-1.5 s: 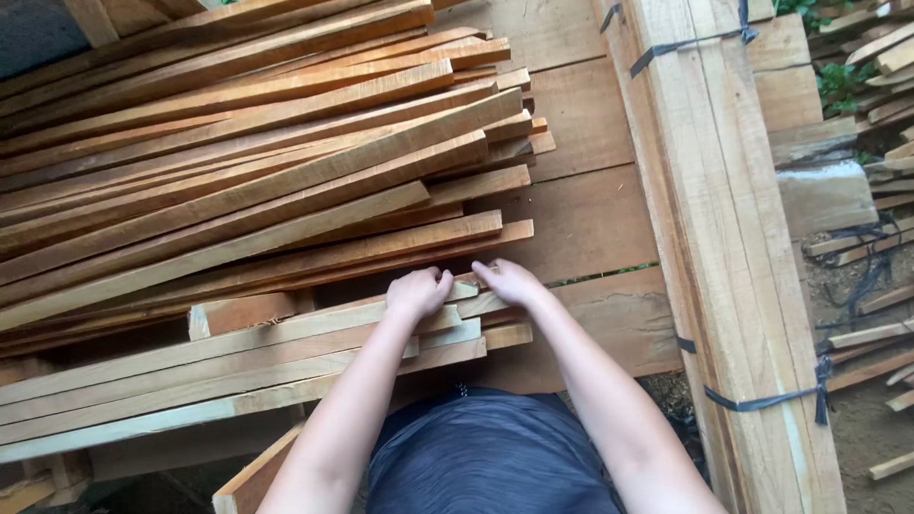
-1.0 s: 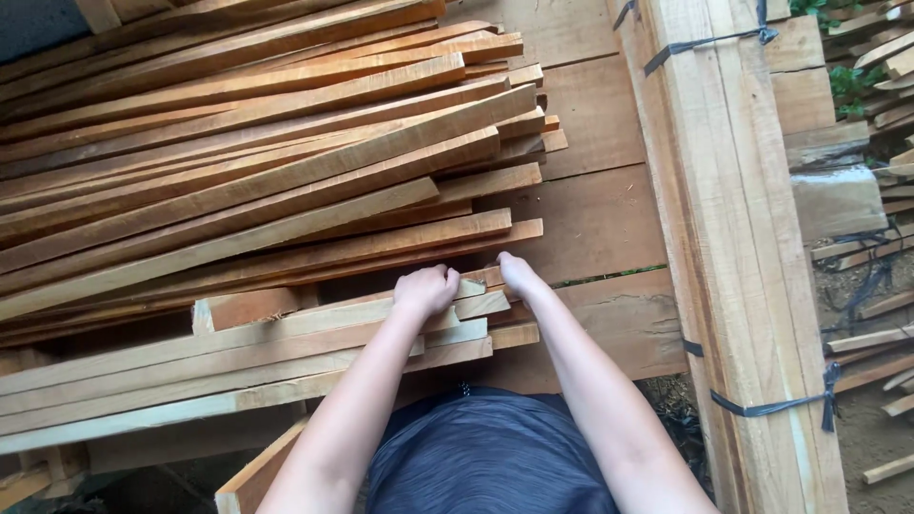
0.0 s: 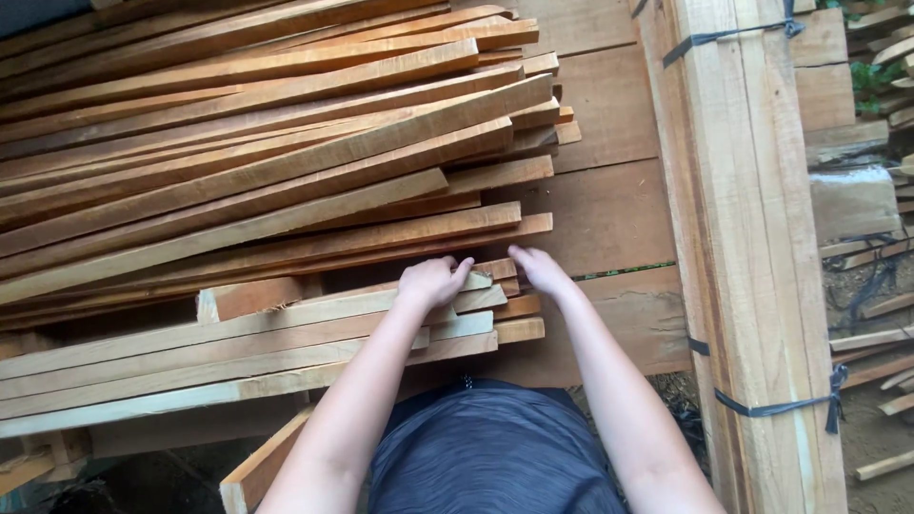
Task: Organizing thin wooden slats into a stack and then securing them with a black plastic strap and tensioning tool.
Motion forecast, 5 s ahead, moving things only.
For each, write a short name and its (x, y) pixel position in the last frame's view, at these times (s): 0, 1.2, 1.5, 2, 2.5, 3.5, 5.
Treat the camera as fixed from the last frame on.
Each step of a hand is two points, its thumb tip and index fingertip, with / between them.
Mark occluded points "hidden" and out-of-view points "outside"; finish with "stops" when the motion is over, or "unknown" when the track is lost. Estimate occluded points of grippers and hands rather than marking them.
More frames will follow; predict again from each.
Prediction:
left hand: (465, 261)/(453, 271) (474, 261)/(457, 274) (474, 262)/(457, 276) (474, 263)/(458, 271) (471, 359)/(470, 279) (485, 349)/(472, 279) (510, 288)/(499, 268)
right hand: (505, 249)/(514, 265) (525, 233)/(524, 258) (536, 242)/(508, 255) (519, 241)/(513, 252) (531, 252)/(501, 271) (525, 253)/(522, 271) (518, 244)/(499, 249)

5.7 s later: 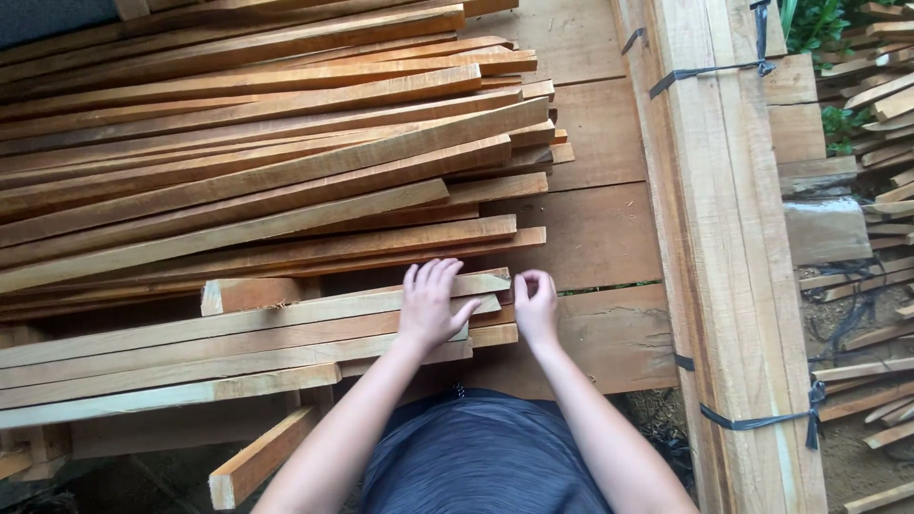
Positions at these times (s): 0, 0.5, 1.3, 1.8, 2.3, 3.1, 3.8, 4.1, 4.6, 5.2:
stack of pale wooden slats: (253, 350) (245, 342) (237, 351) (240, 345) (249, 349) (245, 357) stops
left hand: (477, 305)/(462, 262) (449, 358)/(458, 290) (468, 324)/(460, 281) (496, 313)/(490, 290) (493, 313)/(488, 267) (447, 372)/(432, 295) (433, 356)/(427, 295) (432, 356)/(419, 296) (436, 330)/(396, 280) (432, 314)/(403, 277)
right hand: (517, 279)/(522, 278) (489, 302)/(505, 290) (491, 293)/(512, 283) (514, 291)/(530, 284) (535, 249)/(514, 257) (507, 318)/(508, 312) (459, 327)/(471, 303) (456, 328)/(467, 304) (464, 331)/(473, 309) (541, 313)/(545, 299)

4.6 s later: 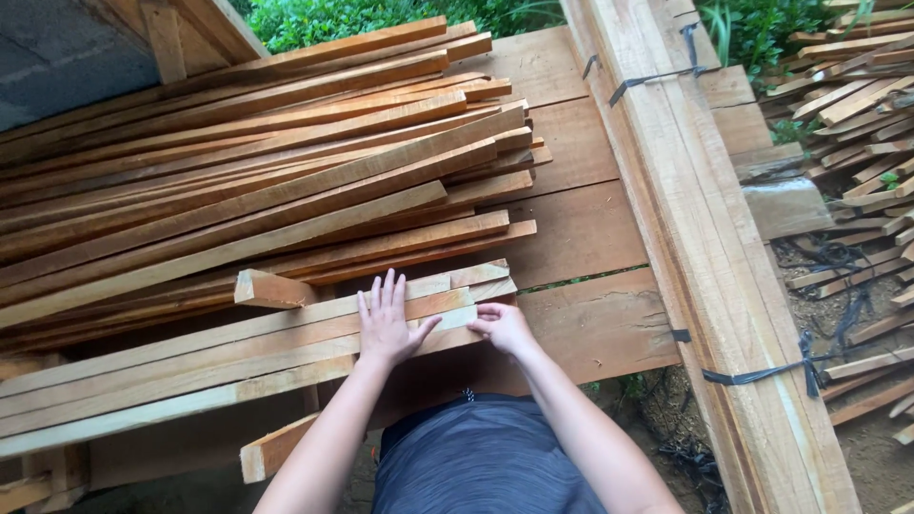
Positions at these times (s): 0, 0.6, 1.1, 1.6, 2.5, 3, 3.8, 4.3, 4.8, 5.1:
stack of pale wooden slats: (260, 351) (263, 347) (255, 352) (267, 347) (260, 349) (260, 346) (258, 339) (261, 344) (285, 341) (279, 354)
left hand: (440, 320)/(402, 277) (436, 306)/(409, 277) (436, 309)/(408, 282) (441, 313)/(413, 286) (436, 307)/(411, 283) (435, 307)/(411, 283) (421, 346)/(407, 279) (456, 339)/(446, 274) (507, 337)/(490, 269) (503, 338)/(483, 271)
right hand: (467, 325)/(476, 308) (538, 303)/(541, 292) (518, 254)/(508, 273) (508, 267)/(505, 279) (522, 275)/(498, 296) (518, 286)/(508, 293) (436, 344)/(432, 278) (484, 332)/(468, 271) (518, 274)/(521, 254) (501, 271)/(505, 282)

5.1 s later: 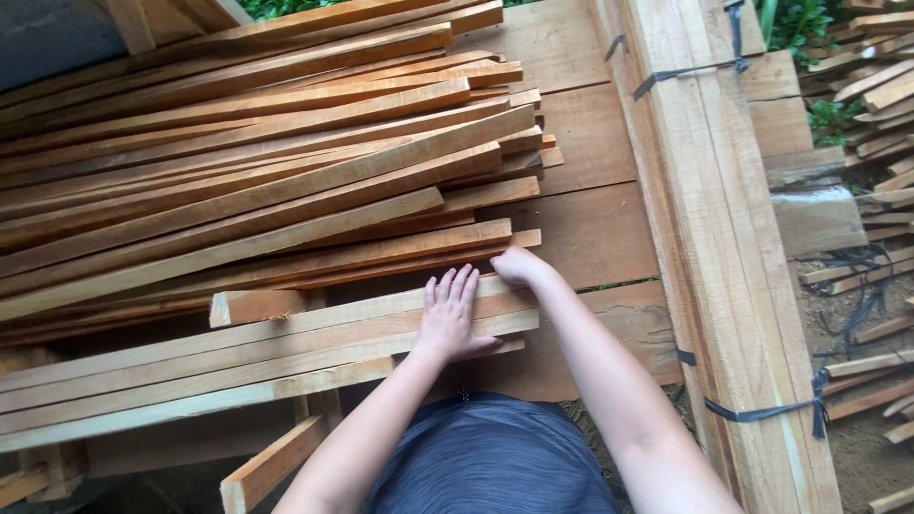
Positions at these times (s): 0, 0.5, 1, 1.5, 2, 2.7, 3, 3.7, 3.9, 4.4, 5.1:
stack of pale wooden slats: (260, 357) (265, 354) (257, 354) (261, 350) (257, 349) (260, 352) (259, 350) (246, 349) (231, 347) (206, 356) (197, 355)
left hand: (494, 342)/(476, 271) (496, 340)/(476, 271) (490, 342)/(476, 270) (496, 340)/(478, 269) (491, 339)/(478, 268) (493, 341)/(479, 268) (492, 342)/(479, 270) (440, 310)/(435, 276) (380, 320)/(376, 291) (312, 369)/(312, 343) (335, 371)/(333, 347)
right hand: (495, 263)/(500, 271) (492, 274)/(495, 277) (519, 269)/(519, 264) (493, 239)/(496, 262) (479, 243)/(493, 256) (517, 246)/(499, 275) (502, 244)/(503, 270) (463, 279)/(470, 266) (387, 336)/(393, 314) (330, 379)/(331, 347) (351, 372)/(354, 351)

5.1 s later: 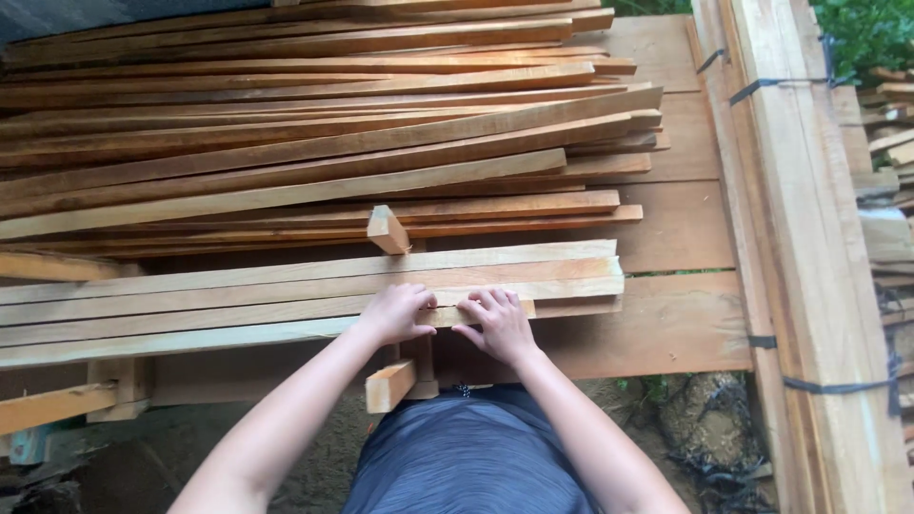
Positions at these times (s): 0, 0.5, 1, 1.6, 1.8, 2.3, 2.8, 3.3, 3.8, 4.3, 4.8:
stack of pale wooden slats: (307, 297) (377, 290) (403, 287) (405, 287) (405, 281) (407, 282) (408, 290) (351, 308) (289, 313) (260, 313) (199, 329)
left hand: (429, 331)/(428, 307) (532, 327)/(533, 296) (573, 329)/(573, 274) (567, 326)/(576, 273) (565, 325)/(574, 270) (570, 329)/(571, 267) (584, 330)/(575, 266) (481, 316)/(476, 276) (400, 339)/(401, 281) (387, 345)/(389, 290) (264, 363)/(254, 312)
right hand: (455, 328)/(461, 307) (555, 321)/(559, 299) (655, 252)/(632, 260) (634, 252)/(610, 261) (640, 247)/(613, 256) (622, 250)/(608, 247) (629, 243)/(607, 243) (486, 306)/(496, 275) (427, 334)/(437, 285) (422, 313)/(436, 282) (297, 311)/(316, 280)

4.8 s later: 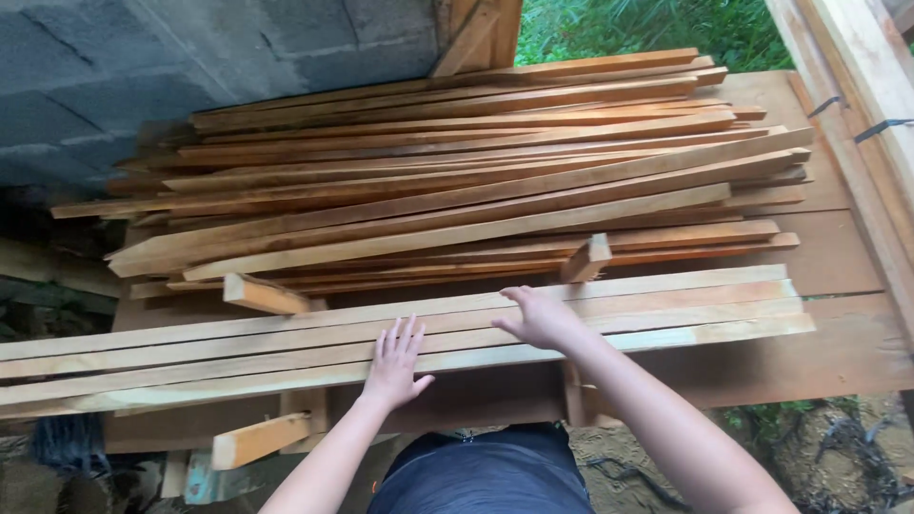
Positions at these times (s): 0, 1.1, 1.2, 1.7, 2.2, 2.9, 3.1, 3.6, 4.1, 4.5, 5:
stack of pale wooden slats: (400, 338) (371, 328) (370, 328) (353, 331) (353, 317) (300, 340) (306, 343) (279, 353) (268, 359) (267, 363) (281, 362)
left hand: (429, 379)/(422, 326) (384, 373)/(395, 318) (391, 370)/(391, 321) (358, 347)/(384, 354) (358, 340)/(385, 343) (295, 451)/(302, 451) (217, 407)/(261, 404) (208, 402)/(253, 381) (200, 404)/(241, 381) (209, 405)/(249, 379) (212, 402)/(245, 375)
right hand: (498, 322)/(504, 293) (433, 370)/(424, 309) (423, 367)/(423, 306) (407, 326)/(441, 303) (410, 315)/(432, 296) (289, 350)/(282, 339) (247, 348)/(253, 315) (207, 314)/(271, 314) (201, 326)/(256, 332) (198, 322)/(249, 331) (226, 321)/(259, 333)

